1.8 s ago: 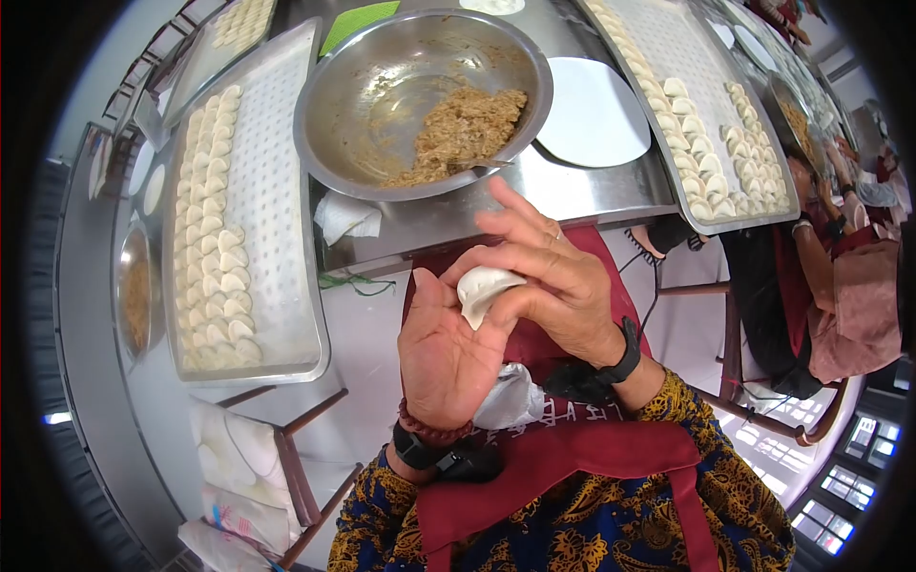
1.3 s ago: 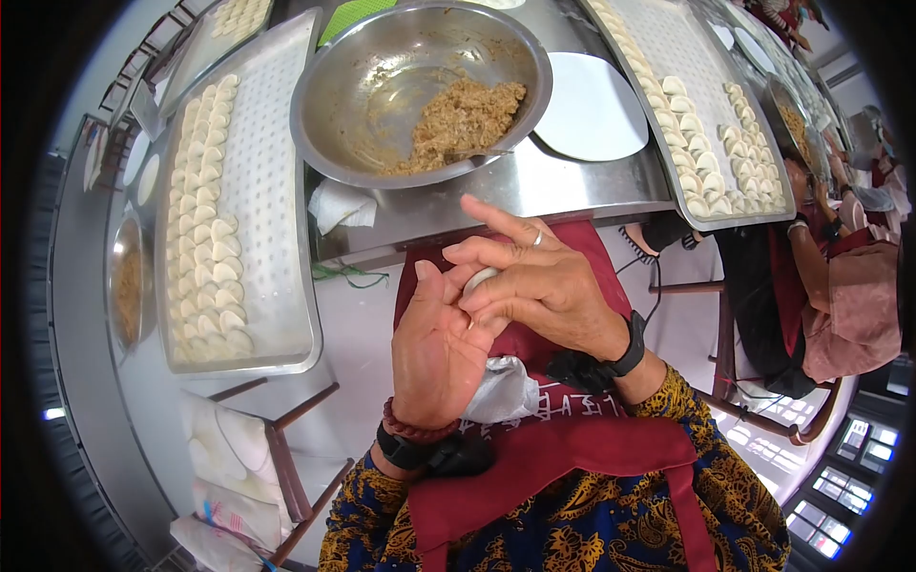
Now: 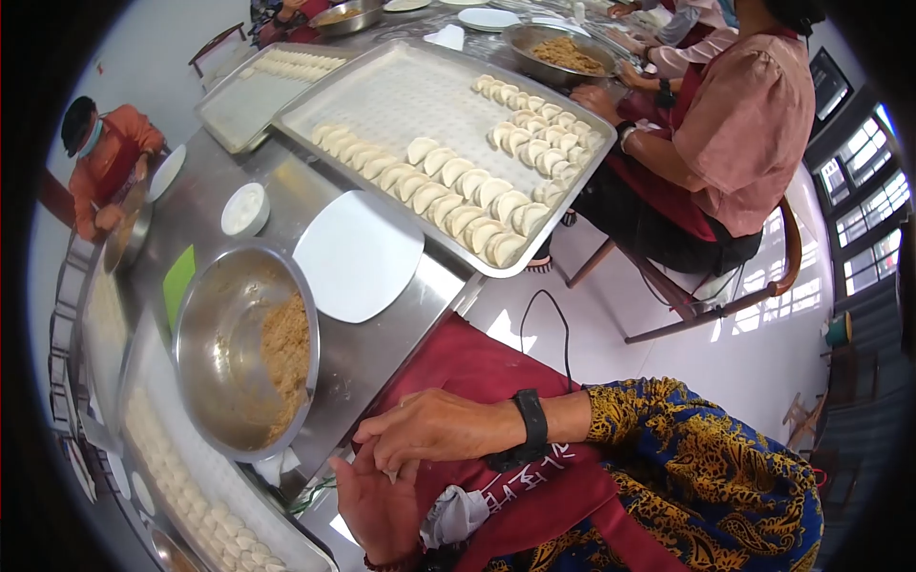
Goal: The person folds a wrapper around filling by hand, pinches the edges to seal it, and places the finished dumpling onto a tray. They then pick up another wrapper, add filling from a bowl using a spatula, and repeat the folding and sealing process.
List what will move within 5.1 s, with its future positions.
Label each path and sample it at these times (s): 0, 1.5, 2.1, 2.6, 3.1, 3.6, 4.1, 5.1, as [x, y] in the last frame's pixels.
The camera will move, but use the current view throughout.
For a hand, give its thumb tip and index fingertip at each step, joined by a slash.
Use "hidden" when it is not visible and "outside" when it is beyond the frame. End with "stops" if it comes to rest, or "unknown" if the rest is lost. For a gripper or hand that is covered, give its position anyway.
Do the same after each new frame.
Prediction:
white hand-folded dumpling: [392, 470] [528, 184] [531, 175] hidden hidden hidden hidden hidden
left hand: [323, 462]/[380, 435] [348, 422]/[374, 413] [353, 421]/[379, 414] [308, 415]/[326, 407] [314, 417]/[319, 401] stops
right hand: [399, 461]/[394, 461] [528, 179]/[521, 177] [549, 161]/[538, 154] [521, 173]/[521, 156] [520, 172]/[525, 155] [527, 170]/[528, 155] stops

